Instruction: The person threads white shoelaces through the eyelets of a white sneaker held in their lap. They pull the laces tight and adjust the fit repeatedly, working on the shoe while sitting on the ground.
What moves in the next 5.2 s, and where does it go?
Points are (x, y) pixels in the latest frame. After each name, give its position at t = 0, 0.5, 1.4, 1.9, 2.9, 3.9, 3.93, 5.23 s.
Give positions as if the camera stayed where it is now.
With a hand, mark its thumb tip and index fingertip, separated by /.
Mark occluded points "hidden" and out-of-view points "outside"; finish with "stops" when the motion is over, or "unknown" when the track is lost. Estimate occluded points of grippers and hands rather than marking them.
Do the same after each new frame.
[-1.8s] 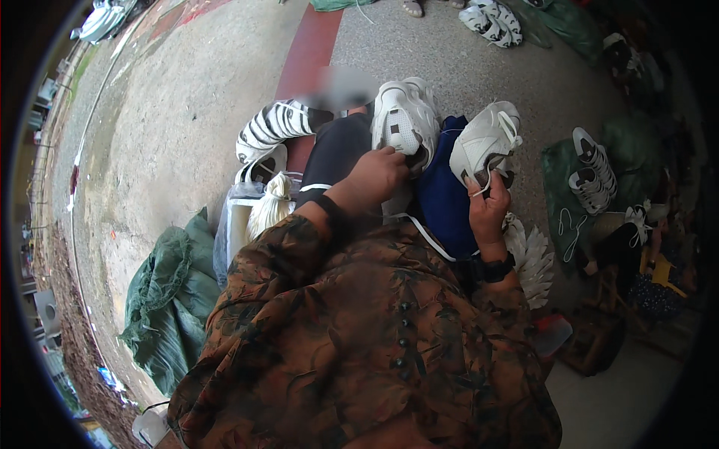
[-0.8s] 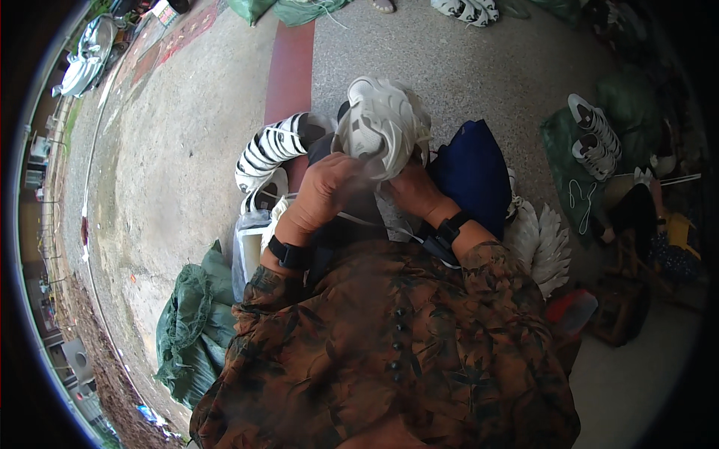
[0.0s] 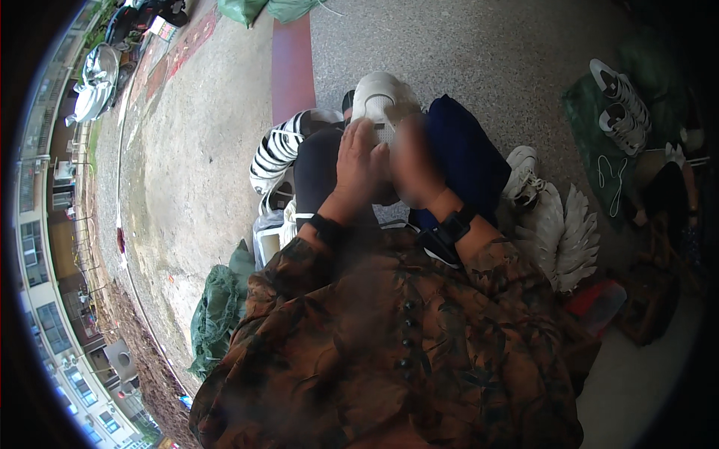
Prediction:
white sneaker upper with black tongue patches: (382, 114) (381, 140) (379, 139) (379, 139) (379, 139) (383, 135) stops
flat white shoelace: (391, 226) (391, 226) (387, 168) (365, 168) (357, 168) (384, 119) (382, 118) (319, 168)
left hand: (381, 145)/(370, 122) (360, 149)/(361, 146) (306, 173)/(313, 182) (248, 199)/(248, 202) (299, 177)/(295, 173) (369, 130)/(372, 133) (369, 127)/(373, 131) (366, 131)/(366, 130)
right hand: (390, 151)/(404, 120) (409, 170)/(411, 154) (444, 200)/(448, 207) (460, 174)/(465, 182) (405, 173)/(410, 176) (393, 129)/(406, 129) (392, 128)/(404, 126) (385, 121)/(394, 117)

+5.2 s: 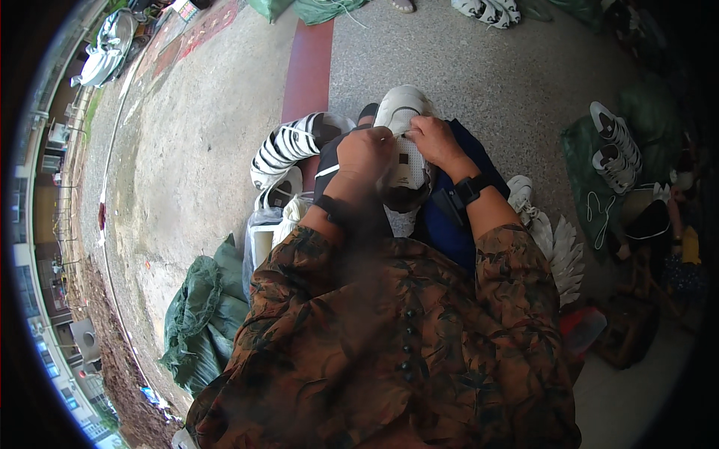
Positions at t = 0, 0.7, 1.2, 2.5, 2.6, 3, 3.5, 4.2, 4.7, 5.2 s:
flat white shoelace: (329, 171) (326, 165) (334, 159) (425, 133) (419, 135) (398, 137) (402, 137) (407, 135) (399, 135) (398, 137)
left hand: (389, 138)/(388, 138) (387, 141)/(389, 141) (397, 143)/(395, 143) (409, 138)/(406, 133) (403, 138)/(400, 132) (338, 147)/(338, 145) (234, 193)/(236, 194) (231, 243)/(233, 245) (255, 262)/(255, 268) (271, 271)/(265, 275)
right hand: (406, 132)/(414, 130) (406, 133)/(413, 130) (417, 143)/(422, 134) (446, 138)/(448, 136) (432, 141)/(433, 132) (473, 141)/(475, 144) (626, 245)/(625, 246) (461, 181)/(464, 185) (426, 139)/(430, 143) (422, 131)/(429, 132)

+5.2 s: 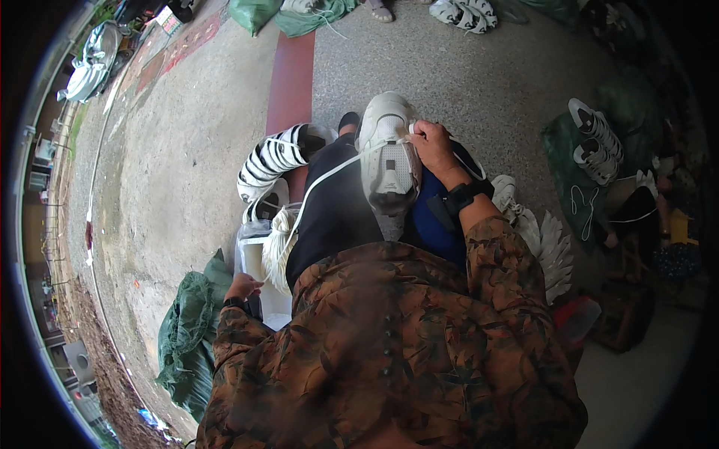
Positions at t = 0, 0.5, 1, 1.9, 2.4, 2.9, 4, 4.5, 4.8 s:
white sneaker upper with black tongue patches: (390, 149) (388, 151) (386, 129) (385, 148) (381, 148) (386, 150) (383, 128) (385, 123) (385, 120)
flat white shoelace: (383, 144) (382, 142) (366, 142) (382, 145) (367, 155) (379, 145) (333, 144) stops
left hand: (262, 283)/(257, 287) (267, 245)/(267, 246) (387, 162)/(389, 156) (394, 234)/(390, 230) (318, 173)/(322, 176) (375, 145)/(376, 152) (384, 151)/(380, 153) stops
right hand: (407, 136)/(414, 136) (397, 132)/(403, 135) (405, 154)/(406, 146) (406, 146)/(408, 143) (391, 158)/(386, 154) (401, 158)/(391, 160) (393, 148)/(388, 141) (385, 148)/(383, 146) (379, 151)/(381, 149)

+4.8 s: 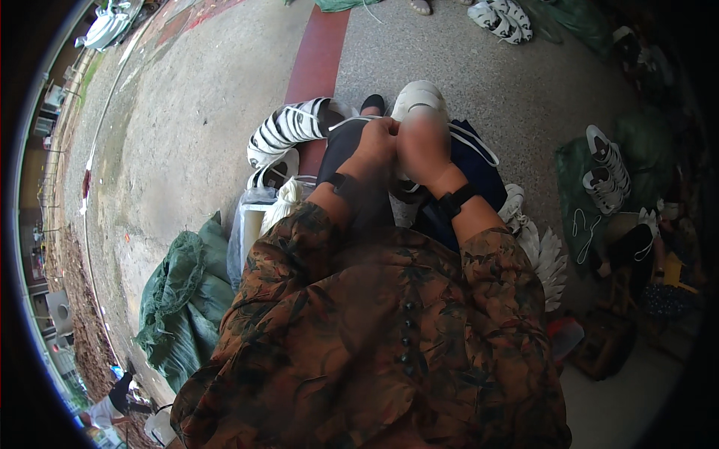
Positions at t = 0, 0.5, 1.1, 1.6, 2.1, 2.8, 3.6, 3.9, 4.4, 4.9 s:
white sneaker upper with black tongue patches: (418, 107) (421, 136) (429, 131) (429, 131) (429, 131) (419, 152) (420, 144) (419, 148) (416, 155) (416, 157)
flat white shoelace: (362, 118) (432, 141) (440, 134) (447, 131) (436, 133) (539, 200) (506, 215) (503, 211) stops
left hand: (408, 138)/(402, 134) (413, 172)/(421, 161) (434, 157)/(431, 153) (425, 143)/(428, 142) (417, 166)/(417, 158) (409, 159)/(412, 146) (403, 121)/(405, 115) (407, 121)/(405, 119) (403, 132)/(407, 122) (403, 123)/(400, 120)
right hand: (406, 136)/(408, 135) (502, 160)/(494, 168) (445, 142)/(442, 134) (423, 150)/(416, 152) (439, 146)/(438, 154) unknown

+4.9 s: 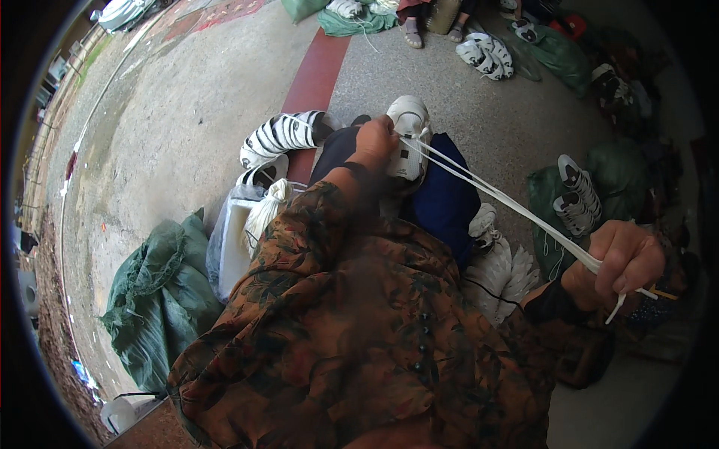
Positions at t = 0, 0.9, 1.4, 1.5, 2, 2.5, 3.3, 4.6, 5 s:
flat white shoelace: (477, 184) (419, 195) (412, 189) (412, 188) (412, 158) (409, 155) (407, 160) (407, 161) (393, 187)
left hand: (393, 131)/(390, 129) (420, 186)/(409, 183) (423, 189)/(410, 187) (422, 188)/(409, 187) (422, 194)/(410, 190) (423, 190)/(410, 188) (438, 216)/(423, 214) (437, 204)/(419, 207) (404, 172)/(392, 181)
right hand: (624, 292)/(613, 295) (482, 195)/(459, 176) (414, 134)/(417, 136) (414, 133)/(416, 134) (422, 138)/(424, 137) (411, 130)/(415, 141) (424, 130)/(426, 140) (414, 164)/(411, 156) (412, 147)/(412, 151)

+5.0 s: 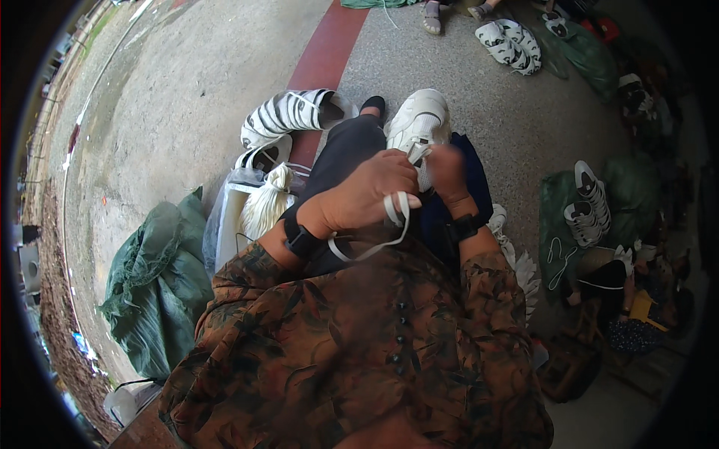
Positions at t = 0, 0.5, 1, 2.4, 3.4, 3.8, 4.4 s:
white sneaker upper with black tongue patches: (418, 135) (415, 144) (411, 144) (403, 138) stops
flat white shoelace: (401, 202) (415, 148) (423, 147) (410, 142) stops
left hand: (416, 200)/(401, 204) (250, 178)/(250, 187) (408, 145)/(401, 137) (208, 187)/(208, 188) (290, 203)/(292, 206) (285, 217)/(288, 219) (288, 180)/(293, 178)
right hand: (427, 151)/(426, 155) (491, 226)/(497, 229) (431, 167)/(444, 150) (547, 261)/(547, 264) (438, 147)/(444, 153) (435, 144)/(441, 148) (432, 140)/(434, 141)

